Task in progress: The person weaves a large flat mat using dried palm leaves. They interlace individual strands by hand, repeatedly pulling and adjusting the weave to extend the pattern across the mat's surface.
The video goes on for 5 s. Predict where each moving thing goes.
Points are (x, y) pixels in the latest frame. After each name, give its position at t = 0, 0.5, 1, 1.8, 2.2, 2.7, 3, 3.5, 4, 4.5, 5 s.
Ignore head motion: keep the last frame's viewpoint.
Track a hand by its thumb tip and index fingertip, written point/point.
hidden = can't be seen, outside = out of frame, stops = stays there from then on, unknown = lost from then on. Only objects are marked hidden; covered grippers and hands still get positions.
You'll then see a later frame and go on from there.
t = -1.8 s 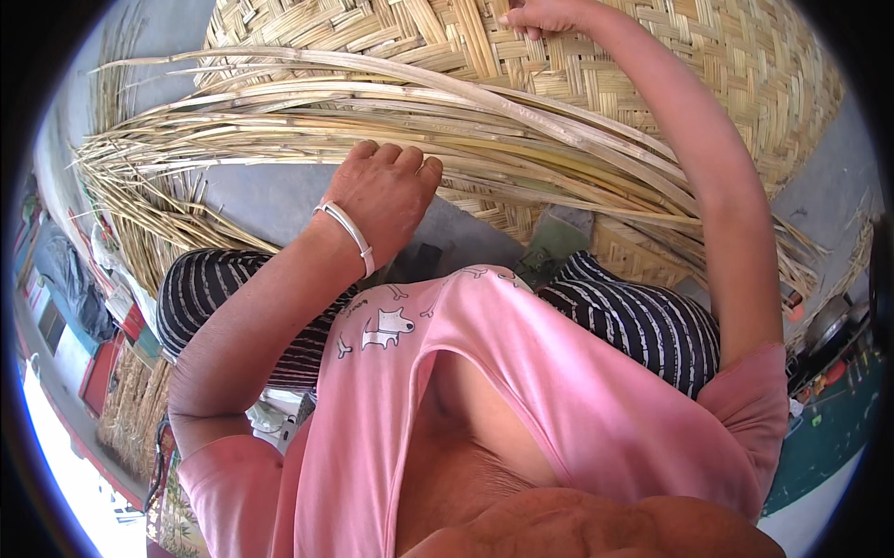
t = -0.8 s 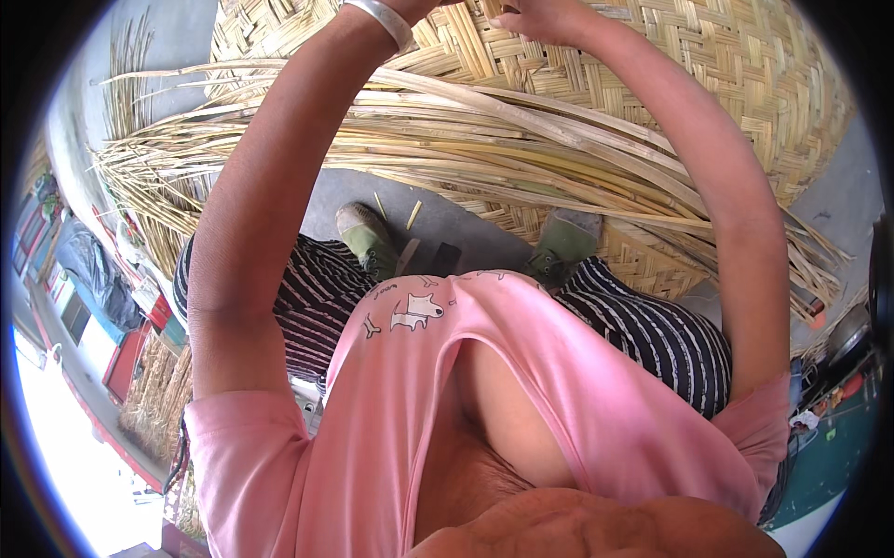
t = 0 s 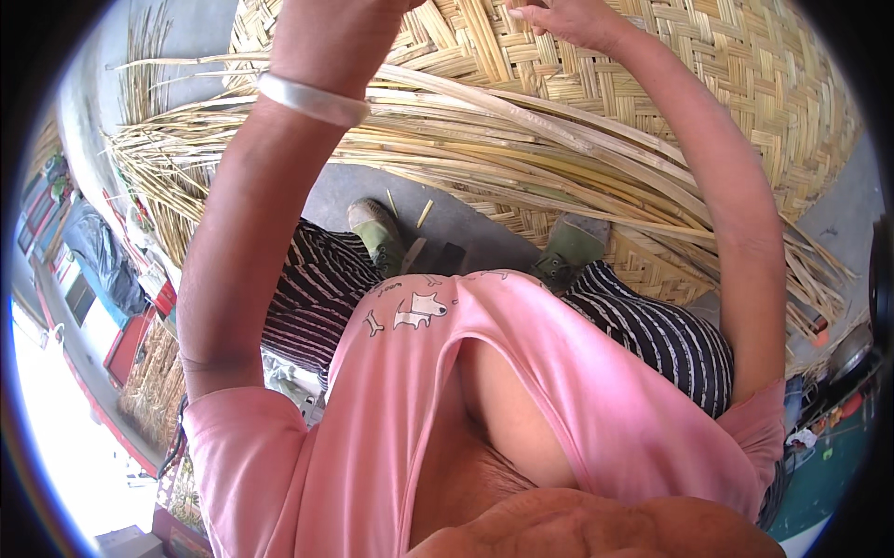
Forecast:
wide flat palm strand: (482, 39) (474, 48) (478, 39) (480, 39) (475, 41) (484, 46) (475, 12) (475, 12) hidden hidden hidden
left hand: outside outside outside outside outside (469, 22)/(472, 4) (487, 71)/(499, 27) (494, 73)/(509, 32) (487, 51)/(493, 24) (494, 46)/(497, 27) (513, 39)/(492, 33)
right hand: (517, 15)/(522, 15) (527, 3)/(531, 6) (517, 2)/(518, 4) outside/(532, 4) outside/(528, 2) (506, 3)/(511, 7) (514, 2)/(518, 9) stops

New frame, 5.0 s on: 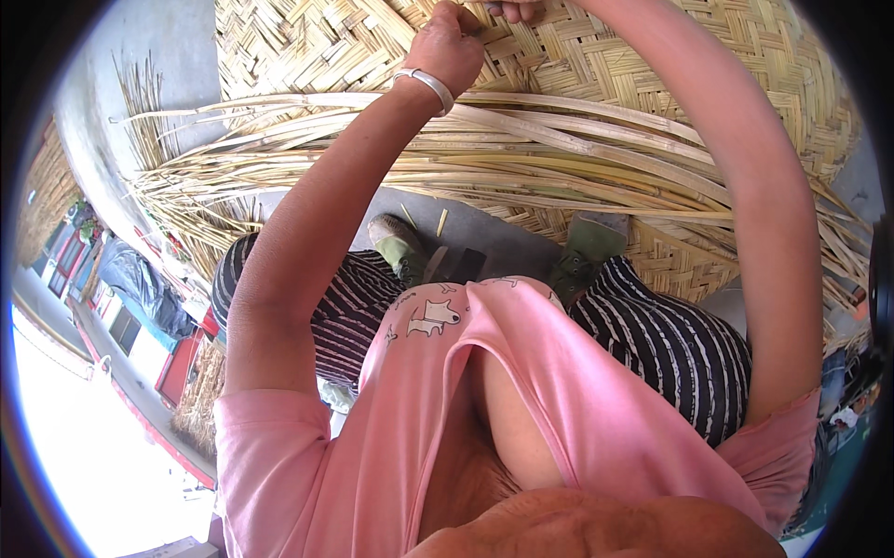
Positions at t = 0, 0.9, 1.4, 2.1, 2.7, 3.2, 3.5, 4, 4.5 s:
wide flat palm strand: hidden (461, 47) (452, 44) (342, 38) (411, 17) (451, 37) (450, 37) (456, 36) (451, 30)
left hand: (492, 31)/(469, 30) outside outside (393, 47)/(400, 36) (406, 9)/(403, 8) outside outside/(415, 1) outside (460, 157)/(450, 115)
right hand: outside/(488, 4) (485, 16)/(480, 12) (491, 14)/(486, 21) (483, 9)/(481, 14) (482, 7)/(480, 13) outside/(509, 1) outside outside outside

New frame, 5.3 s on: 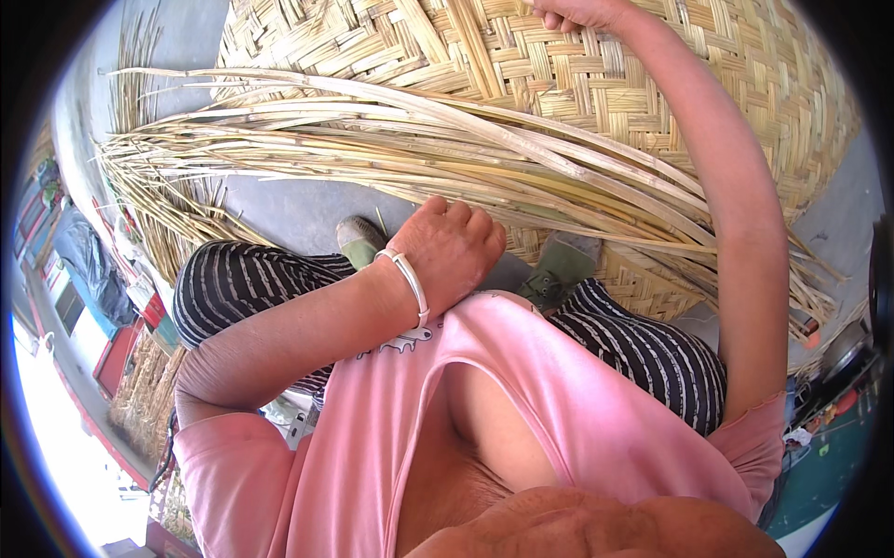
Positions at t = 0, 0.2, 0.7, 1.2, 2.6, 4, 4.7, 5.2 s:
left hand: (465, 264)/(483, 231) (465, 261)/(482, 230) (464, 270)/(473, 243) (463, 270)/(468, 249) (465, 262)/(469, 240) (487, 302)/(463, 257) (478, 298)/(453, 254) (476, 295)/(455, 255)
right hand: (529, 2)/(528, 3) (531, 5)/(529, 5) (534, 6)/(528, 6) outside outside outside (442, 3)/outside (461, 15)/(456, 12)

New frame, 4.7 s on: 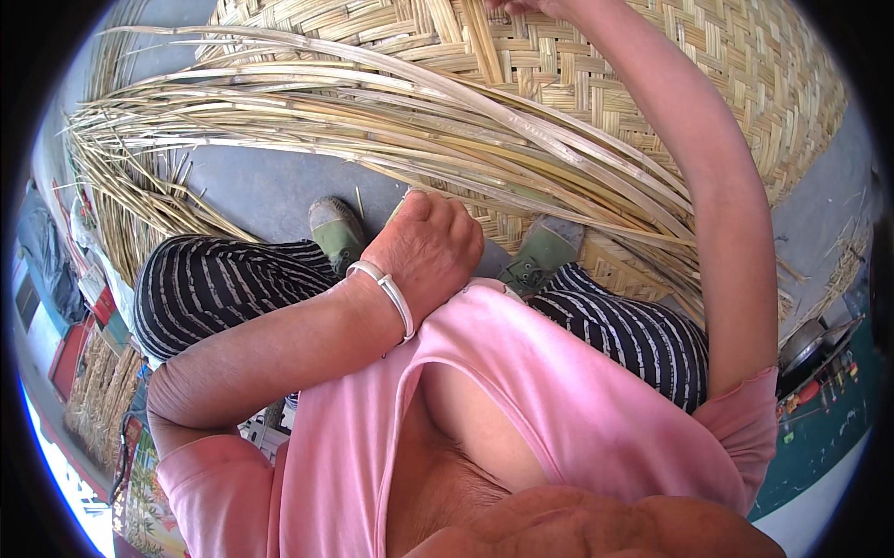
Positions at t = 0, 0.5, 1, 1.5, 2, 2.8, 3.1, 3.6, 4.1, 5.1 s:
wide flat palm strand: (481, 35) (481, 37) (504, 25) (512, 37) (513, 34) (520, 36) (522, 25) (500, 29) (493, 27) (491, 27)
left hand: (478, 273)/(453, 229) (475, 270)/(454, 230) (469, 269)/(458, 227) (471, 271)/(460, 226) (452, 161)/(464, 136) (452, 183)/(466, 156) (455, 201)/(464, 178) (452, 222)/(461, 199) (453, 232)/(459, 210) (464, 246)/(461, 215)
right hand: outside (473, 4)/(469, 1) outside outside (517, 30)/(512, 22) (509, 58)/(515, 61) (514, 34)/(519, 35) (490, 36)/(498, 42) (489, 53)/(498, 58) outside

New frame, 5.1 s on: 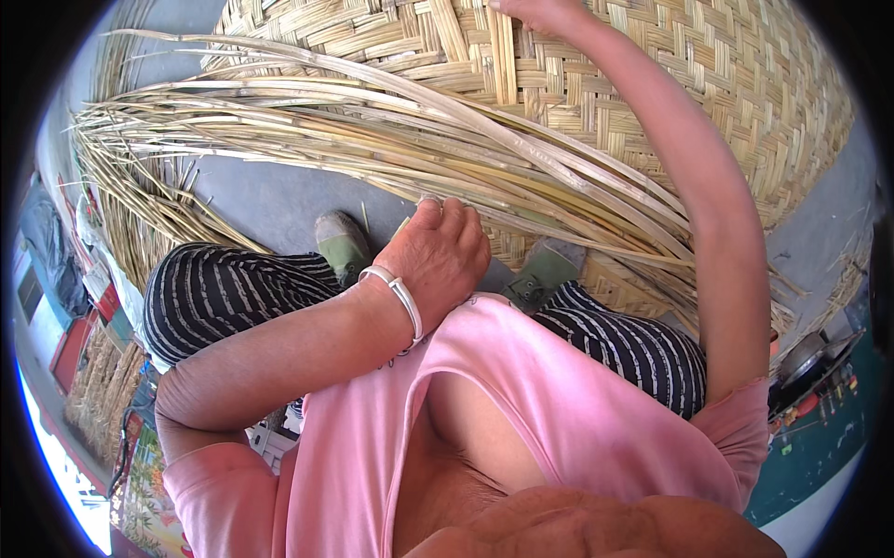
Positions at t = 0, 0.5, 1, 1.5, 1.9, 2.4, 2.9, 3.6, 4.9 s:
long tan palm strip: hidden hidden hidden (438, 97) (474, 84) (676, 16) (702, 10) hidden outside
wide flat palm strand: (501, 42) outside stops
long thin pale palm strip: hidden hidden hidden hidden hidden (740, 99) (709, 92) (674, 82) (601, 162)
left hand: (467, 270)/(465, 239) (472, 271)/(468, 242) (440, 248)/(450, 222) (464, 235)/(469, 208) (457, 110)/(420, 80) (360, 82)/(345, 95) (244, 58)/(235, 45) outside outside
right hand: (503, 4)/outside outside (523, 106)/(545, 97) (535, 127)/(535, 119) (567, 115)/(560, 94) (695, 26)/(680, 16) (742, 58)/(737, 44) (587, 97)/(595, 75) (580, 210)/(595, 206)

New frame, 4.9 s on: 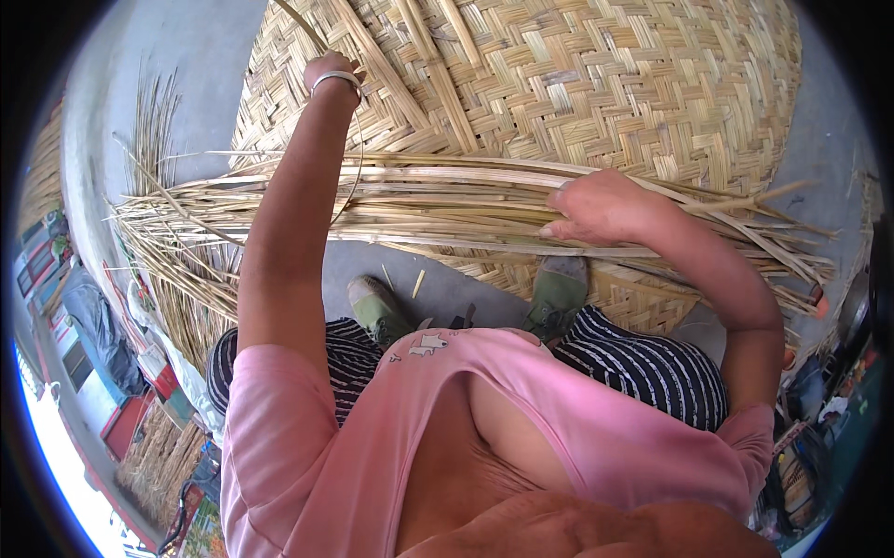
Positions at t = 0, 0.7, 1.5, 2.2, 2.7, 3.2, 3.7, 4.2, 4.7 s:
long tan palm strip: (296, 20) (313, 21) outside (516, 50) (539, 45) (586, 29) (596, 33) (541, 50) (573, 47)
short flat palm strand: (458, 28) (460, 26) outside outside stops
long thin pale palm strip: (559, 174) (480, 124) stops
left hand: (337, 56)/(342, 53) (335, 46)/(346, 45) (359, 61)/(372, 59) (371, 106)/(364, 111) (367, 111)/(358, 119) (358, 118)/(342, 124) (370, 99)/(358, 103) (381, 112)/(372, 120) (388, 114)/(377, 102)
right hand: (557, 224)/(574, 218) outside/(443, 3) outside (557, 42)/(559, 46) (546, 41)/(546, 45) (579, 32)/(567, 36) (672, 32)/(663, 34) (619, 34)/(623, 41) (620, 36)/(622, 49)

